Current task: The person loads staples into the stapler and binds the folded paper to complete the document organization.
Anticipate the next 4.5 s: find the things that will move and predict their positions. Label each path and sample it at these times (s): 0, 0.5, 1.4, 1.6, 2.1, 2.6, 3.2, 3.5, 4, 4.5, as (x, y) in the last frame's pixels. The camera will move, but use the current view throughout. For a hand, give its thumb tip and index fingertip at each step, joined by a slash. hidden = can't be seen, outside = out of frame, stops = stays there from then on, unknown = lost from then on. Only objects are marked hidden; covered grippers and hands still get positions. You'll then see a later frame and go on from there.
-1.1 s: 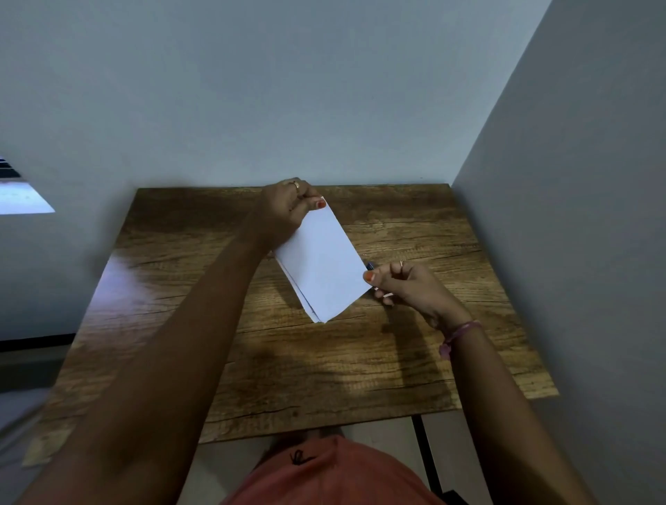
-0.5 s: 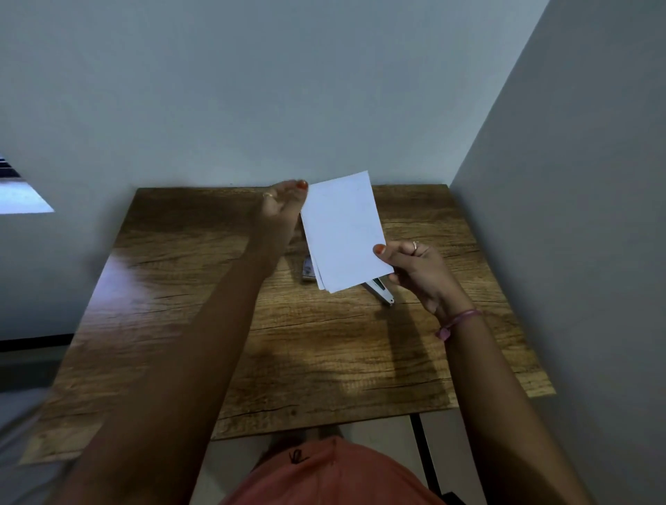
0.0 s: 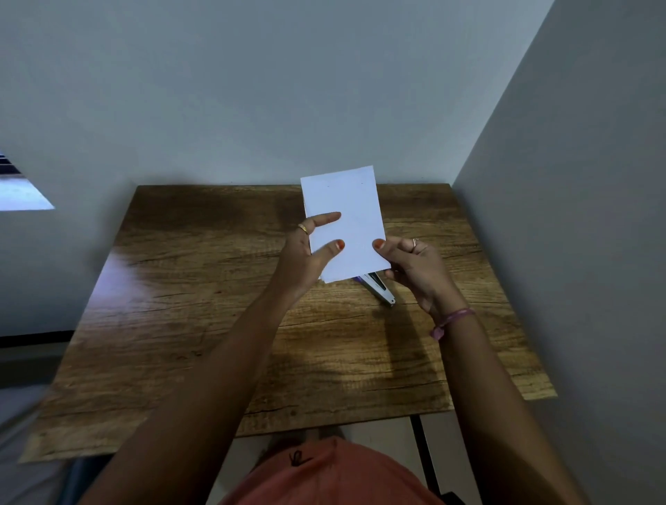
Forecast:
folded white paper: (346, 222) (325, 213) (333, 201) (337, 199) (348, 201) (352, 204) (344, 205) stops
blue and silver stapler: (378, 286) (370, 279) (372, 268) (370, 267) (361, 274) (360, 277) (359, 277) (356, 273) (355, 271) (361, 265)
left hand: (342, 242)/(335, 214) (323, 228)/(314, 201) (330, 223)/(322, 192) (334, 225)/(327, 190) (344, 229)/(339, 192) (347, 235)/(344, 197) (349, 240)/(349, 228) (366, 250)/(359, 238) (359, 244)/(359, 238) (346, 221)/(352, 214)
right hand: (377, 243)/(370, 245) (366, 288)/(375, 271) (383, 243)/(357, 250) (374, 239)/(354, 250) (359, 252)/(348, 263) (359, 254)/(348, 263) (353, 252)/(346, 258) (352, 253)/(345, 252) (345, 249)/(340, 249) (358, 244)/(346, 258)

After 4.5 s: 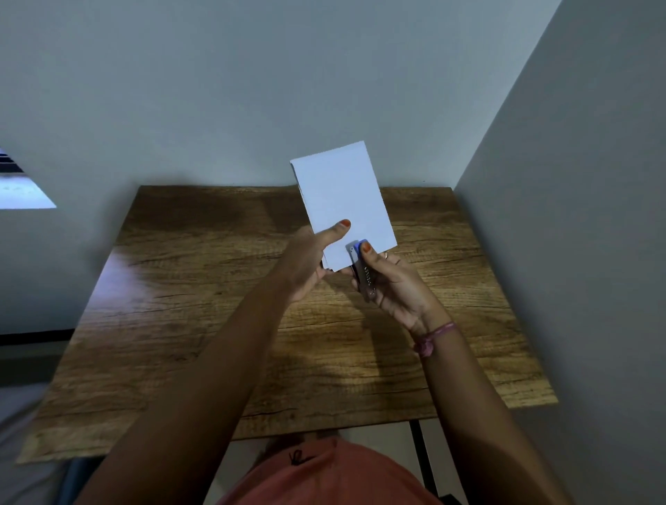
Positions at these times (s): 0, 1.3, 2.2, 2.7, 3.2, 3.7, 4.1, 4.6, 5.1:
folded white paper: (344, 203) (350, 188) (345, 187) (349, 194) (323, 206) (301, 219) (274, 228) (263, 263) (268, 263)
blue and silver stapler: (362, 269) (364, 260) (359, 258) (369, 258) (361, 274) (366, 266) (350, 260) stops
left hand: (348, 224)/(353, 217) (351, 236)/(357, 219) (369, 240)/(357, 216) (332, 227)/(336, 221) (305, 232)/(305, 229) (284, 240)/(283, 240) (256, 248)/(254, 248) (245, 271)/(233, 263) (248, 270)/(234, 271)
right hand: (360, 247)/(347, 261) (368, 243)/(357, 246) (355, 241)/(347, 237) (364, 234)/(360, 248) (355, 289)/(353, 265) (362, 274)/(375, 262) (340, 270)/(360, 253) (341, 290)/(362, 270) (342, 289)/(360, 272)

